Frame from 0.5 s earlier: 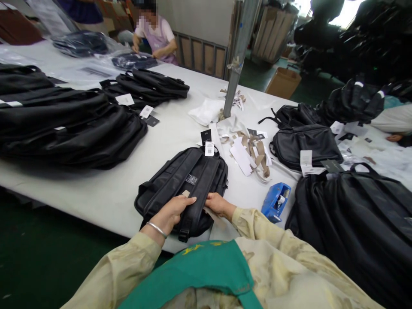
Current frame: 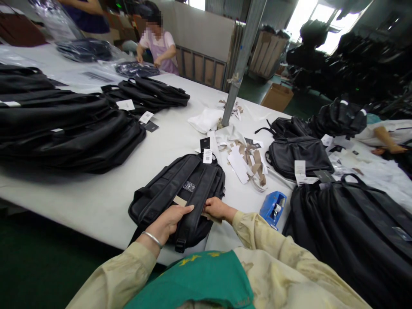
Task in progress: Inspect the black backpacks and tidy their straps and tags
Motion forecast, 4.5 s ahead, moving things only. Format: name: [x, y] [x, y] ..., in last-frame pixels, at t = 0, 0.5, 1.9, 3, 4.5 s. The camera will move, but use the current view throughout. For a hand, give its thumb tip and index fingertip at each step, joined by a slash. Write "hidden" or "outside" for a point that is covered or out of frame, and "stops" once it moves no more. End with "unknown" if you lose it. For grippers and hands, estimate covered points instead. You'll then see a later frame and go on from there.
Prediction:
black backpack with hang tags: [180, 197] [180, 199] [178, 196] [183, 193] [180, 189]
narrow white and brown paper strip: [181, 201] [195, 203] [197, 207] [196, 205] [194, 204]
right hand: [204, 212]/[202, 213] [210, 201]/[212, 201] [189, 201]/[187, 203] [199, 209]/[202, 204] [273, 230]/[270, 231]

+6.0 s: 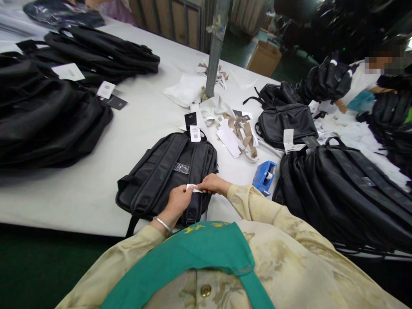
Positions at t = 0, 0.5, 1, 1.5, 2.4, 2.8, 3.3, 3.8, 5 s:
black backpack with hang tags: [170, 178] [170, 176] [171, 175] [171, 179] [175, 183] [173, 180] [195, 189] [189, 189] [194, 185]
narrow white and brown paper strip: [194, 187] [193, 185] [194, 184] [194, 187] [223, 178] stops
left hand: [193, 186]/[194, 191] [194, 184]/[192, 187] [195, 185]/[194, 186] [195, 186]/[194, 191] [139, 169]/[128, 172] unknown
right hand: [194, 189]/[203, 191] [204, 188]/[204, 189] [193, 184]/[199, 192] [193, 185]/[195, 190] [208, 195]/[211, 196] [208, 195]/[210, 197] [192, 176]/[190, 170] [171, 175]/[176, 180] [163, 194]/[159, 187]

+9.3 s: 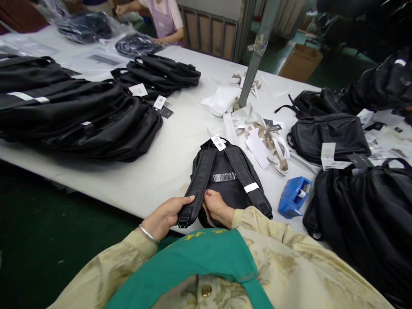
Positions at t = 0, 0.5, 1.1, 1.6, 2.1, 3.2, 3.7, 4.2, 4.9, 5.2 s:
wide white and brown paper strip: [207, 211] [207, 206] [192, 193] [184, 190] [190, 191] [186, 191] [189, 191] [193, 199] [193, 196] [195, 196]
left hand: [195, 199]/[196, 201] [193, 199]/[191, 202] [193, 202]/[190, 203] [192, 202]/[192, 202] [194, 202]/[191, 200] [191, 202]/[190, 204] [191, 199]/[193, 200] [188, 196]/[187, 205] [193, 196]/[191, 199] [195, 196]/[193, 199]
right hand: [197, 193]/[200, 197] [203, 202]/[203, 202] [188, 186]/[189, 183] [185, 190]/[182, 186] [186, 186]/[184, 186] [187, 192]/[190, 191] [185, 190]/[189, 187] [180, 191]/[176, 191] [196, 205]/[194, 196] [193, 204]/[197, 196]

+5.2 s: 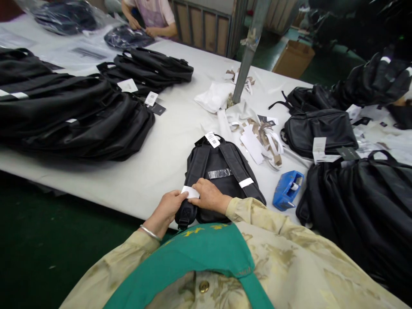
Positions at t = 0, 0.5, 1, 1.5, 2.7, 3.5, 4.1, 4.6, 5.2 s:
wide white and brown paper strip: [191, 192] [190, 191] [191, 191] [191, 192] [196, 190] [195, 187] [198, 187] stops
left hand: [190, 193]/[188, 196] [190, 192]/[188, 194] [194, 189]/[193, 193] [191, 188]/[193, 194] [199, 200]/[197, 205] [199, 194]/[199, 190] [200, 194]/[202, 191] [201, 195]/[201, 191] [204, 194]/[202, 192]
right hand: [189, 201]/[193, 192] [197, 193]/[202, 194] [192, 188]/[200, 194] [192, 187]/[201, 195] [195, 189]/[198, 191] [265, 181]/[261, 178] [295, 202]/[294, 204] [285, 211]/[289, 212] [206, 189]/[209, 193]

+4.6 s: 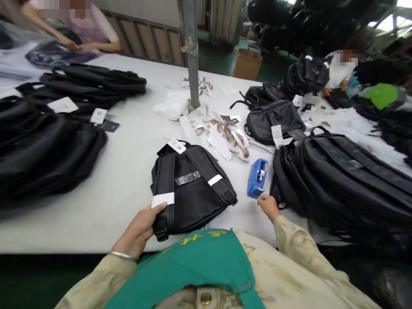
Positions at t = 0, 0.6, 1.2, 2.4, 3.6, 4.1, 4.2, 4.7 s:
black backpack with hang tags: [190, 187] [185, 185] [185, 187] [186, 186] [187, 192] [183, 182] [183, 181] [183, 178]
left hand: [168, 207]/[169, 203] [171, 205]/[170, 204] [166, 206]/[169, 203] [176, 218]/[178, 221] [168, 158]/[166, 156] [175, 152]/[177, 149] [175, 152]/[177, 150] [177, 151]/[180, 148]
right hand: [258, 198]/[260, 198] [173, 200]/[176, 203] [177, 202]/[175, 201] [192, 180]/[192, 182] [188, 152]/[189, 150] [184, 152]/[184, 150] [184, 151]/[185, 149] [187, 149]/[183, 148]

